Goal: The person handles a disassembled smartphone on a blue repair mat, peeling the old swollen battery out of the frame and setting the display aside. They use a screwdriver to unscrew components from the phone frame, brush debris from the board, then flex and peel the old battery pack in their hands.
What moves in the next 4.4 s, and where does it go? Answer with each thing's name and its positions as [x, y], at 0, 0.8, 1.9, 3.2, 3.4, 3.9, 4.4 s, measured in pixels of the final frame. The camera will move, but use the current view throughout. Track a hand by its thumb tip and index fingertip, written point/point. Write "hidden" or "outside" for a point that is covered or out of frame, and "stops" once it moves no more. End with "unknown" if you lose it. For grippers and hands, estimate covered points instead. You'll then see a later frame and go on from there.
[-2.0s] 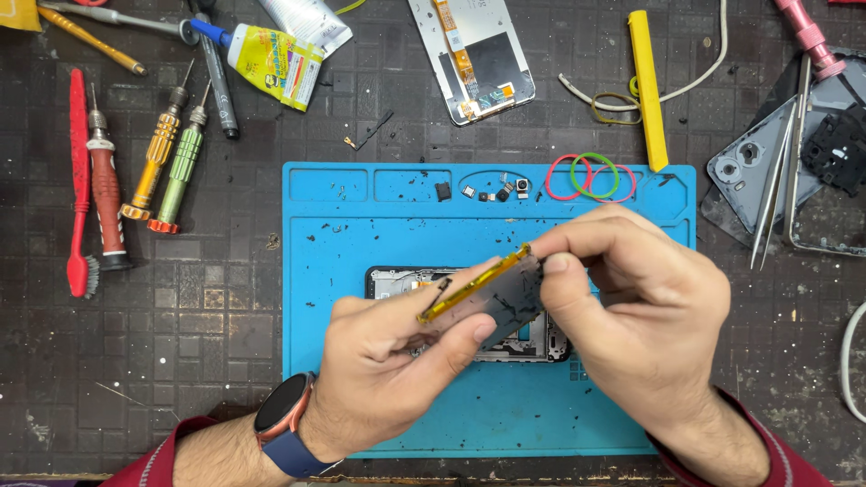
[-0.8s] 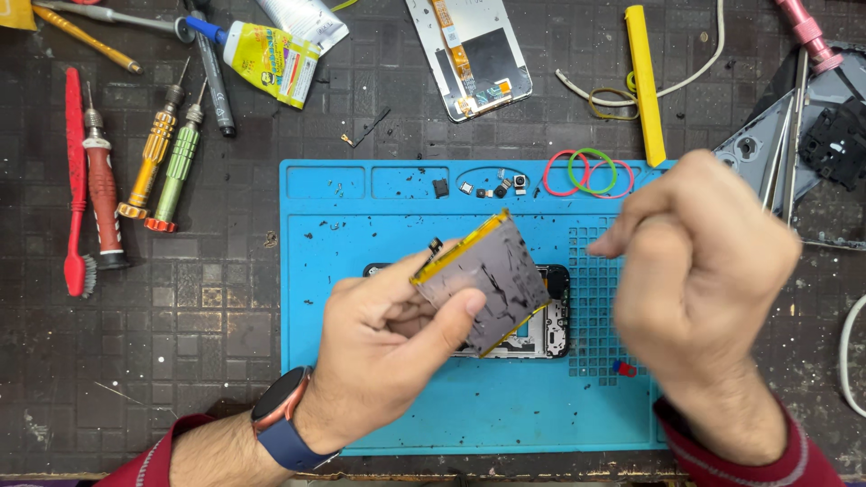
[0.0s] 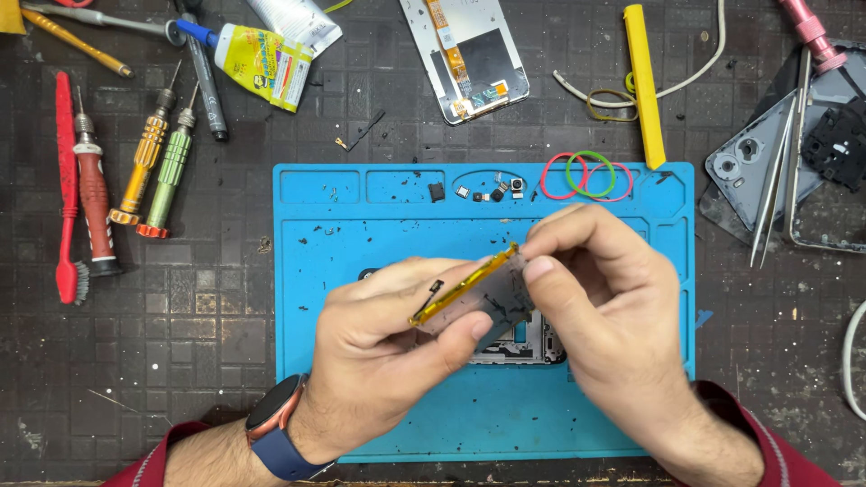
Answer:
gray phone battery with yellow taped edges: [479, 298] [478, 307] [471, 289] [468, 290] [466, 286] [468, 288] [465, 281]
left hand: [480, 331]/[487, 275] [475, 336]/[481, 284] [466, 303]/[472, 273] [465, 301]/[472, 270] [463, 295]/[470, 260] [465, 299]/[469, 268] [453, 279]/[463, 245]
right hand: [535, 268]/[533, 263] [551, 281]/[535, 267] [546, 245]/[560, 238] [529, 262]/[524, 248] [534, 248]/[520, 244] [512, 262]/[534, 256] [521, 261]/[529, 245]

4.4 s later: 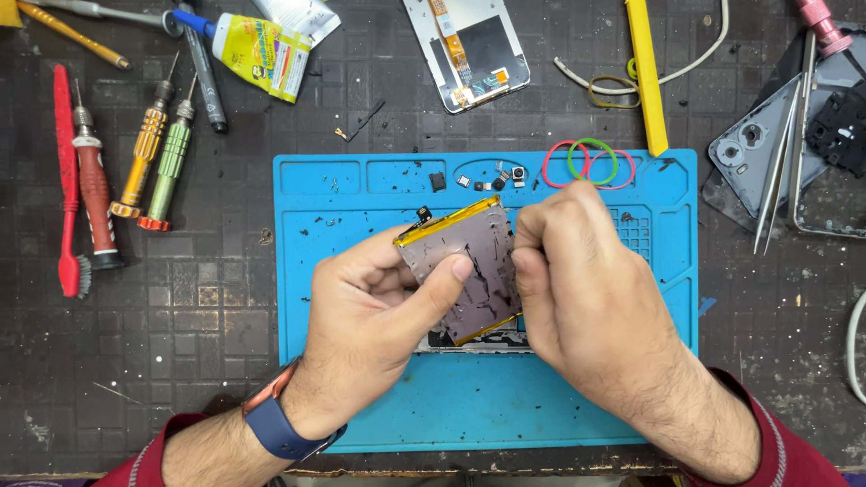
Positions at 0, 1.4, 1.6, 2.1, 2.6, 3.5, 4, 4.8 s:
gray phone battery with yellow taped edges: [467, 272] [485, 268] [488, 272] [480, 261] [476, 261] [493, 299] [489, 296] [520, 268]
left hand: [455, 270]/[464, 235] [479, 306]/[480, 231] [483, 316]/[479, 235] [453, 276]/[471, 235] [443, 264]/[464, 232] [472, 288]/[422, 155] [471, 287]/[437, 171] [471, 292]/[497, 258]
right hand: [523, 251]/[531, 235] [522, 245]/[541, 236] [518, 242]/[542, 239] [659, 216]/[632, 217] [597, 193]/[586, 182] [587, 231]/[578, 224] outside/[810, 132] [545, 260]/[554, 219]

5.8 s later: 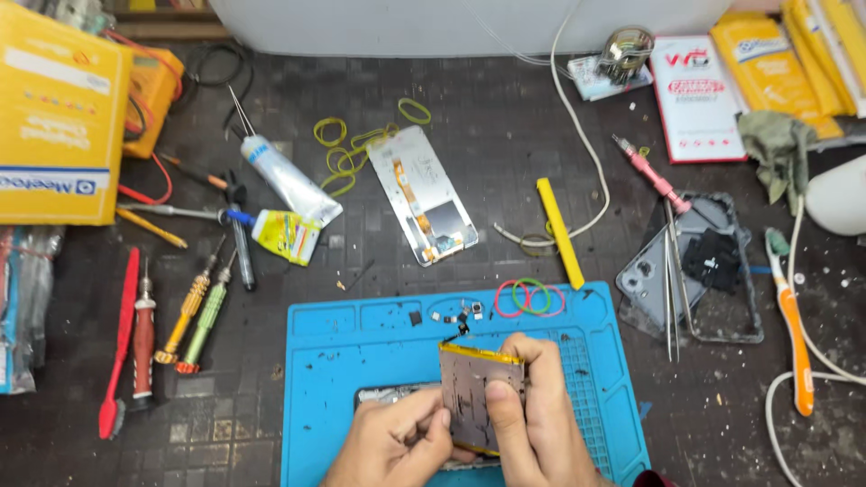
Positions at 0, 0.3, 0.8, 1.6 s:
gray phone battery with yellow taped edges: [483, 399] [485, 398] [494, 395] [514, 371]
left hand: [448, 416]/[474, 390] [448, 415]/[472, 399] [456, 411]/[478, 397] [460, 406]/[479, 409]
right hand: [499, 384]/[499, 362] [502, 380]/[504, 359] [509, 375]/[510, 353] [538, 348]/[521, 323]

